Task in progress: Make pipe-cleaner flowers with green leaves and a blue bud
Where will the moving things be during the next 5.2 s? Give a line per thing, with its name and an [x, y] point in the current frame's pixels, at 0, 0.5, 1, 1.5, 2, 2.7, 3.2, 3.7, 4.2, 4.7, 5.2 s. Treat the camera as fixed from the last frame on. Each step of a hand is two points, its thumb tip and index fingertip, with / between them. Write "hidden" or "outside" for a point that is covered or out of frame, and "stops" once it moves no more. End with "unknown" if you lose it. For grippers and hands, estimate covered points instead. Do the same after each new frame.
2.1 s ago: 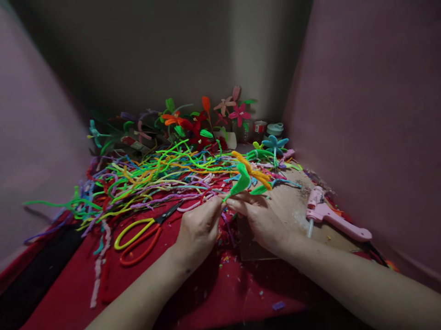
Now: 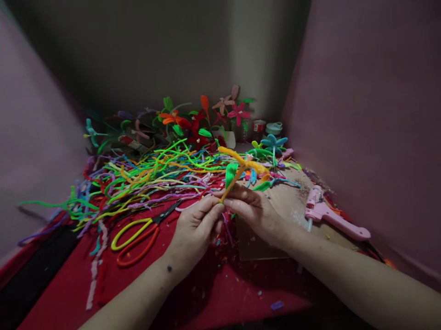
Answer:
left hand: [224, 207]/[228, 215] [225, 204]/[226, 216] [226, 210]/[226, 213] [224, 205]/[224, 217] [223, 207]/[225, 218] [223, 211]/[224, 201] [222, 207]/[226, 210] stops
right hand: [223, 202]/[212, 201] [226, 203]/[216, 197] [227, 201]/[220, 195] [223, 202]/[212, 204] [225, 203]/[214, 199] [227, 201]/[222, 198] [225, 204]/[222, 208] [224, 204]/[215, 197] [225, 200]/[221, 200] [226, 199]/[216, 195] [224, 200]/[212, 192]

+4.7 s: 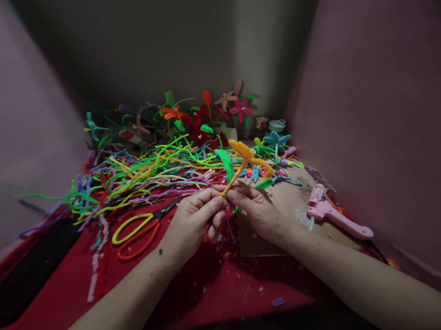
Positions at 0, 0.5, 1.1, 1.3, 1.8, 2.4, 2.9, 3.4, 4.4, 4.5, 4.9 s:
left hand: [226, 198]/[225, 210] [226, 198]/[228, 209] [231, 208]/[227, 198] [227, 206]/[225, 198] [222, 204]/[226, 201] [222, 204]/[225, 204] [224, 197]/[228, 204] [220, 191]/[222, 206] [227, 199]/[227, 208] [227, 198]/[226, 207] [228, 200]/[233, 201]
right hand: [228, 195]/[219, 190] [226, 196]/[214, 188] [230, 193]/[220, 189] [228, 194]/[224, 198] [225, 198]/[218, 200] [227, 199]/[224, 200] [228, 200]/[217, 192] unknown

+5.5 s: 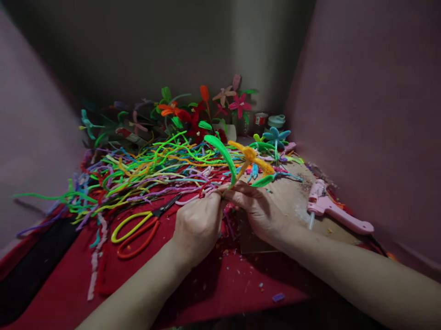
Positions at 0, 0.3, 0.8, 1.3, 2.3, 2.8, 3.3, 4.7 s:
left hand: [222, 204]/[221, 206] [220, 203]/[224, 201] [221, 201]/[224, 200] [225, 196]/[222, 207] [223, 203]/[222, 196] [220, 198]/[221, 204] [224, 195]/[227, 197] [226, 197]/[228, 205]
right hand: [227, 193]/[220, 191] [223, 194]/[217, 190] [225, 196]/[218, 192] [223, 196]/[213, 188] [225, 194]/[223, 192] [223, 193]/[211, 193] [225, 194]/[216, 196] [225, 198]/[217, 191]

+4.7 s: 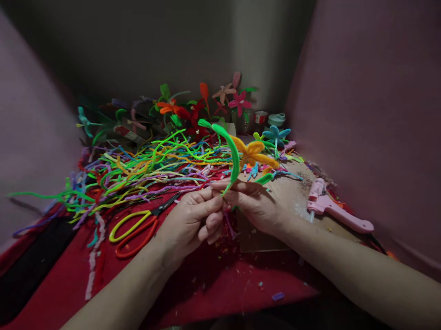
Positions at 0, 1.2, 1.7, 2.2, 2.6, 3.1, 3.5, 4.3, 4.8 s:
orange pipe-cleaner flower with green leaf: [240, 165] [243, 166] [243, 165] [242, 164] [249, 166] [249, 165] [251, 170] [248, 170] [244, 169]
left hand: [226, 196]/[227, 204] [226, 196]/[226, 208] [222, 197]/[225, 203] [224, 195]/[225, 204] [227, 197]/[227, 207] [225, 196]/[228, 205] [227, 199]/[229, 209] [225, 202]/[228, 217] [221, 204]/[228, 204]
right hand: [224, 196]/[216, 189] [225, 195]/[217, 188] [224, 193]/[217, 191] [225, 197]/[214, 190] [227, 195]/[222, 189] [225, 193]/[215, 196] [225, 201]/[216, 187] [227, 205]/[226, 196] [225, 200]/[224, 192]

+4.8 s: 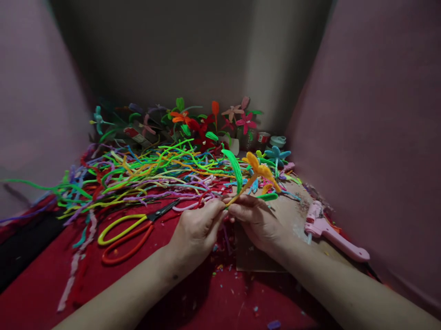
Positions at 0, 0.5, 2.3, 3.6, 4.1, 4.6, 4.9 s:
left hand: [224, 214]/[230, 215] [229, 209]/[228, 220] [228, 207]/[226, 216] [225, 211]/[230, 214] [230, 207]/[225, 221] [230, 209]/[229, 222] [229, 213]/[229, 220]

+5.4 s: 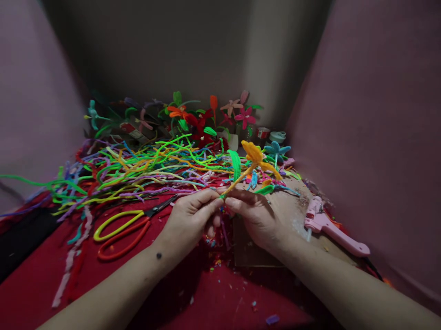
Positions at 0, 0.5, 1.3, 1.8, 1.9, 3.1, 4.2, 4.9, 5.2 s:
orange pipe-cleaner flower with green leaf: [247, 171] [250, 172] [256, 177] [255, 175] [254, 174] [254, 172] [246, 170] stops
left hand: [224, 202]/[225, 214] [226, 203]/[223, 217] [218, 206]/[222, 202] [219, 205]/[223, 210] [223, 204]/[221, 216] [226, 209]/[229, 210] [226, 205]/[228, 214] [221, 205]/[222, 208] [220, 205]/[223, 208]

